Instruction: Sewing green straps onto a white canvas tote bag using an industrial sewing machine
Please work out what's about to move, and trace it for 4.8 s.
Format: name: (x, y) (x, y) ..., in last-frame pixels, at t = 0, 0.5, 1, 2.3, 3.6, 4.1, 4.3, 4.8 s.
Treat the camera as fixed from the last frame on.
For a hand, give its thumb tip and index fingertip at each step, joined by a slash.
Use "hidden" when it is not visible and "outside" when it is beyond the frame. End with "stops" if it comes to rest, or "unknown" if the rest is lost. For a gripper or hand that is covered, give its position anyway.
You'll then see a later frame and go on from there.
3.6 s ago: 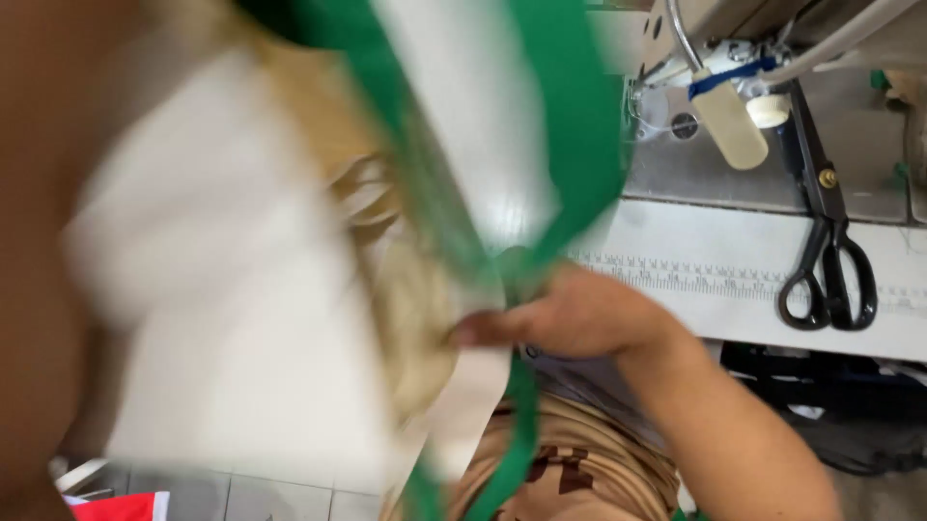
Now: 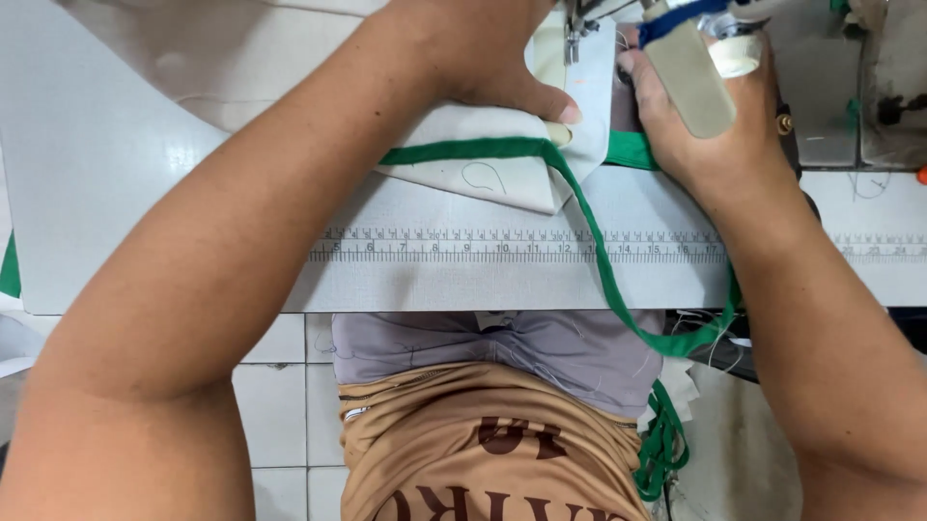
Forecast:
white canvas tote bag with green handles: hidden hidden (287, 64) (407, 275) (417, 220) (389, 207) (396, 193) (407, 215)
right hand: (633, 56)/(652, 49) (698, 22)/(671, 62) (639, 62)/outside (586, 367)/(550, 340) (548, 294)/(569, 276) (558, 299)/(570, 283) (561, 298)/(566, 268) (545, 316)/(535, 293)

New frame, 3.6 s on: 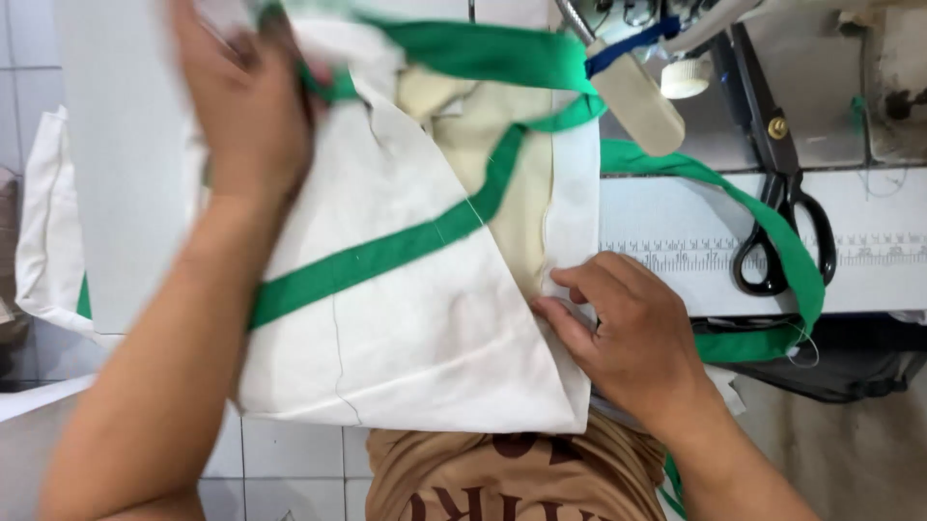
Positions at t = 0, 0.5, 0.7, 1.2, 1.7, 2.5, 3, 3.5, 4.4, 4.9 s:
white canvas tote bag with green handles: (406, 239) (391, 222) (387, 214) (397, 238) (387, 248) (377, 236) (368, 228) (365, 228) (364, 211) (384, 190)
left hand: (269, 1)/(238, 4) (178, 12)/(168, 27) (120, 61)/(99, 35) (501, 207)/(500, 148) (545, 187)/(536, 206) (573, 207)/(542, 222) (536, 240)/(552, 212) (561, 262)/(547, 197) (566, 266)/(558, 168) (573, 265)/(572, 162)
right hand: (540, 305)/(558, 286) (549, 308)/(560, 294) (549, 308)/(552, 279) (527, 326)/(517, 303) (560, 296)/(587, 295) (573, 287)/(584, 273) (567, 306)/(554, 281) (570, 206)/(562, 163) (892, 226)/(915, 194) outside

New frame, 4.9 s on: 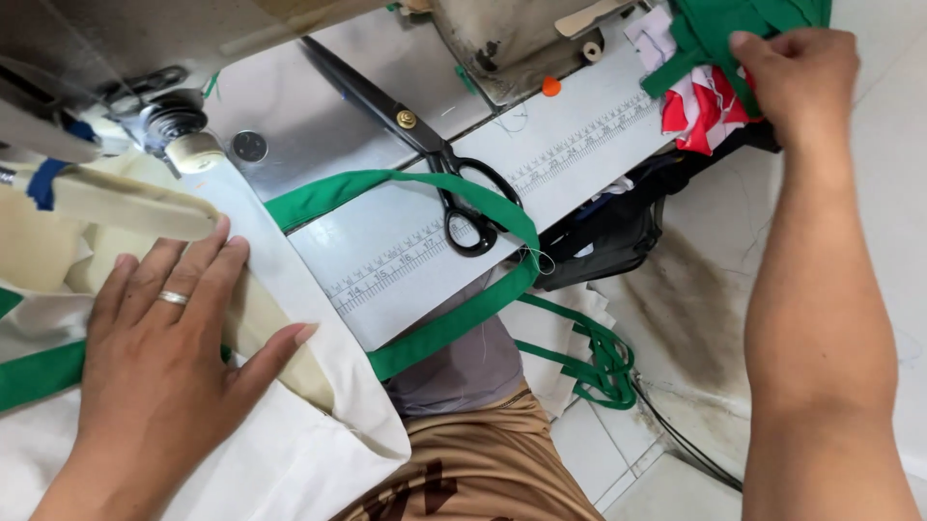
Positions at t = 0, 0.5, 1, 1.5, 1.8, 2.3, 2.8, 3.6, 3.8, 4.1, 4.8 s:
white canvas tote bag with green handles: (87, 362) (98, 396) (98, 396) (98, 396) (98, 396) (98, 396) (98, 396) (98, 396) (98, 396) (98, 396) (94, 389)
short green fabric strap: (768, 43) (746, 142) (574, 339) (310, 404) (281, 393) (266, 416) (296, 399) (305, 400) (299, 402) (291, 404) (293, 355)
left hand: (302, 335)/(235, 244) (470, 445)/(465, 337) outside (284, 440)/(304, 409) (231, 416)/(180, 397) (207, 419)/(182, 366) (248, 414)/(256, 377) (240, 389)/(239, 366) (228, 379)/(233, 357) (211, 372)/(216, 358) (143, 232)/(135, 222)
right hand: (745, 41)/(765, 74) (792, 189)/(791, 174) (665, 199)/(664, 221) (349, 414)/(333, 351) (327, 394)/(322, 313) (297, 387)/(327, 381) (304, 389)/(323, 327) (304, 356)/(317, 338) (296, 360)/(311, 345) (288, 357)/(302, 348) (203, 243)/(214, 258)

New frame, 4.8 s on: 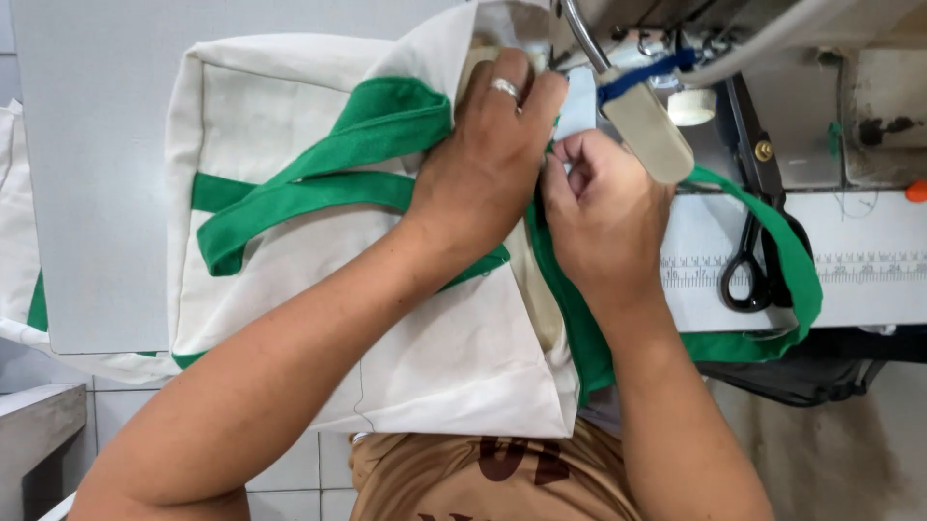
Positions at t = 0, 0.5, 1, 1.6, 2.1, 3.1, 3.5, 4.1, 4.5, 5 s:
white canvas tote bag with green handles: (377, 224) (364, 221) (358, 215) (351, 219) (343, 227) (355, 219) (357, 223) stops
short green fabric strap: (568, 297) (562, 266) (534, 258) (543, 263) (546, 272) (542, 264) (547, 267) stops
left hand: (525, 132)/(537, 122) (518, 181)/(525, 168) (511, 185)/(520, 170) (498, 188)/(536, 167) (516, 189)/(545, 146) (508, 170)/(524, 149) (507, 173)/(528, 144) (519, 167)/(540, 152) stops
right hand: (560, 164)/(561, 182) (580, 190)/(572, 174) (551, 221)/(574, 217) (604, 199)/(604, 209) (599, 201)/(603, 211) (576, 238)/(573, 230) (578, 230)/(574, 208) (575, 251)/(554, 220) stops

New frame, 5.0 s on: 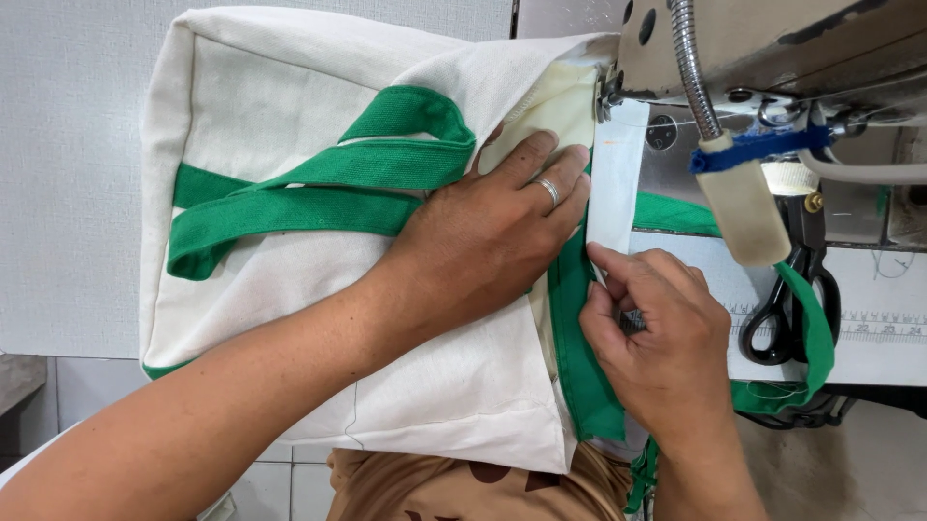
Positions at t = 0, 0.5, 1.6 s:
left hand: (555, 200)/(578, 174) (554, 201)/(577, 175) (566, 203)/(592, 192)
right hand: (602, 285)/(590, 253) (601, 290)/(587, 254) (619, 210)/(614, 164)

